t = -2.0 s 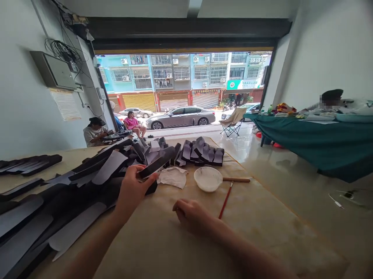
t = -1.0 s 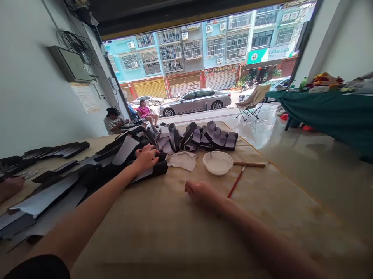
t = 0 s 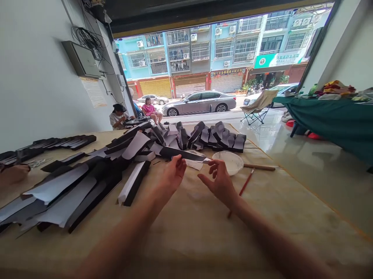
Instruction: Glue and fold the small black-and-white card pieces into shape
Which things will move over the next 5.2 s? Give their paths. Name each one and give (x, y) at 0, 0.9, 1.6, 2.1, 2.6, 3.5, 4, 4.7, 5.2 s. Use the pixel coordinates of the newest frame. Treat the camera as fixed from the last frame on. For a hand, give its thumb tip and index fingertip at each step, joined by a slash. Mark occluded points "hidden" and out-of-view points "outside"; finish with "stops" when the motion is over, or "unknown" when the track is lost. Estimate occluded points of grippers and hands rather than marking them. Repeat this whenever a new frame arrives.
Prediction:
black-and-white card piece with end flaps: (184, 156) (197, 163) (203, 168) (201, 170) (200, 169) (195, 165) stops
left hand: (180, 155)/(179, 159) (194, 173)/(196, 173) (201, 179)/(201, 177) (203, 180)/(202, 181) (205, 181)/(202, 182) (199, 173)/(200, 172) (199, 173)/(199, 171) stops
right hand: (200, 175)/(209, 164) (214, 161)/(212, 161) (203, 172)/(205, 162) (202, 174)/(205, 165) (204, 171)/(206, 167) (200, 177)/(199, 173) (200, 176)/(199, 174) (200, 176)/(198, 170) (199, 177)/(197, 171)

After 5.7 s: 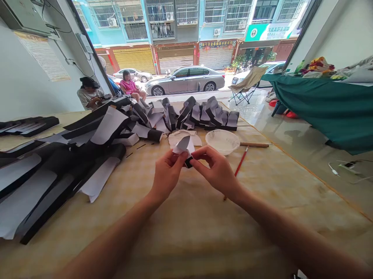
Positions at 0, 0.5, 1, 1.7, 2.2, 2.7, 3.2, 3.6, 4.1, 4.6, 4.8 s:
black-and-white card piece with end flaps: (185, 149) (191, 151) (190, 155) (190, 154) (186, 149) (186, 147) (186, 147) (189, 151) (189, 153) (191, 154) (191, 156)
left hand: (187, 154)/(188, 152) (199, 162)/(199, 163) (198, 163)/(199, 167) (189, 158)/(196, 160) (196, 161)/(195, 160) (195, 161)/(194, 165) (195, 164)/(197, 165) (189, 160)/(189, 151) (188, 162)/(193, 150) (197, 169)/(190, 145) (193, 167)/(192, 149)
right hand: (192, 161)/(193, 157) (196, 157)/(198, 150) (201, 159)/(194, 159) (203, 162)/(191, 159) (197, 156)/(194, 154) (197, 156)/(196, 159) (196, 159)/(199, 164) (200, 152)/(200, 146) (197, 157)/(196, 158) (195, 154)/(201, 160) (195, 157)/(200, 162)

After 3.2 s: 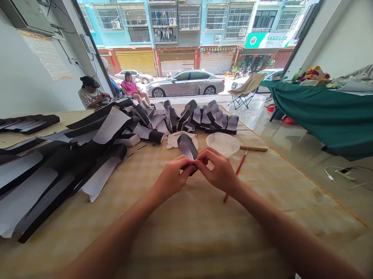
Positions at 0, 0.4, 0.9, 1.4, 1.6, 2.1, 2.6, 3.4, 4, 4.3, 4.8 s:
black-and-white card piece with end flaps: (188, 149) (191, 153) (191, 155) (193, 156) (194, 157) (197, 160) (198, 159) (201, 160) (195, 156) stops
left hand: (196, 165)/(198, 167) (191, 162)/(191, 152) (190, 163)/(195, 151) (198, 171)/(193, 146) (195, 169)/(194, 151) (196, 173)/(201, 161) (196, 172)/(199, 159) (197, 174)/(198, 154) (196, 170)/(197, 156) (195, 168)/(196, 156) (196, 169)/(195, 158)
right hand: (197, 160)/(200, 165) (202, 154)/(201, 148) (199, 158)/(198, 159) (198, 155)/(202, 162) (197, 158)/(202, 163) (201, 154)/(200, 151) (201, 154)/(202, 156) (198, 155)/(200, 159) (196, 161)/(197, 159) (195, 163)/(196, 159) (193, 166)/(194, 158)

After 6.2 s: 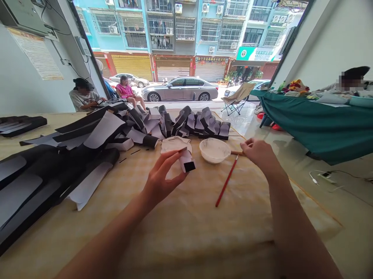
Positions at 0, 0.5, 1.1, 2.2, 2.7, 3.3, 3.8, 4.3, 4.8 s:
black-and-white card piece with end flaps: (186, 160) (187, 162) (185, 163) (188, 163) (185, 162) (188, 167) stops
thin red glue brush: (227, 181) (225, 182) (222, 179) (242, 130) (257, 129) (234, 148) (230, 148) (234, 146) (239, 146)
left hand: (185, 171)/(184, 154) (186, 173)/(185, 161) (183, 174)/(187, 162) (186, 173)/(186, 156) (184, 172)/(183, 155) (187, 177)/(187, 158) stops
right hand: (240, 145)/(241, 149) (236, 167)/(233, 170) (239, 169)/(234, 172) (226, 140)/(227, 141) (238, 137)/(236, 137) (257, 143)/(254, 144) (237, 149)/(235, 151) stops

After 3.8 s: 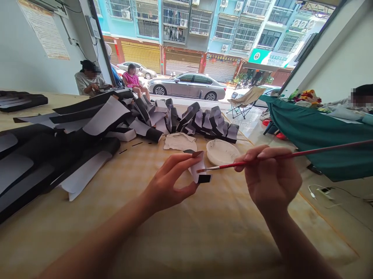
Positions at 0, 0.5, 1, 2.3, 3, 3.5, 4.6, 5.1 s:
black-and-white card piece with end flaps: (199, 169) (199, 169) (199, 169) (200, 169) (200, 169) (199, 169) (205, 174) (205, 175)
thin red glue brush: (286, 157) (287, 153) (289, 154) (294, 158) (277, 132) (254, 184) (254, 178) (254, 178)
left hand: (194, 180)/(199, 160) (195, 181)/(201, 160) (195, 180)/(201, 160) (194, 180)/(201, 160) (194, 182)/(200, 166) (194, 182)/(201, 168) (197, 185)/(206, 171) (198, 185)/(205, 162)
right hand: (265, 156)/(262, 158) (264, 155)/(260, 155) (266, 156)/(261, 157) (271, 159)/(267, 159) (264, 143)/(261, 142) (246, 166)/(248, 169) (205, 169)/(205, 181) (205, 172)/(207, 181)

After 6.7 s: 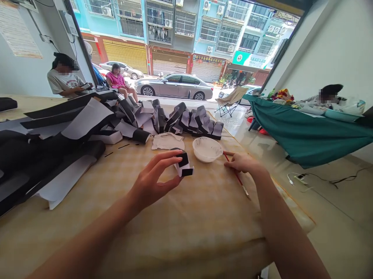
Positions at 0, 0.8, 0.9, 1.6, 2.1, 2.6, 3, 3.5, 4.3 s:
thin red glue brush: (237, 175) (247, 128) (254, 126) (248, 158) (243, 160) (243, 157) stops
right hand: (226, 164)/(225, 160) (232, 134)/(228, 140) (236, 133)/(231, 137) (283, 144)/(267, 152) (260, 149)/(251, 156) (257, 149)/(249, 152) (249, 149)/(249, 148) (254, 149)/(249, 149) (256, 149)/(249, 154)

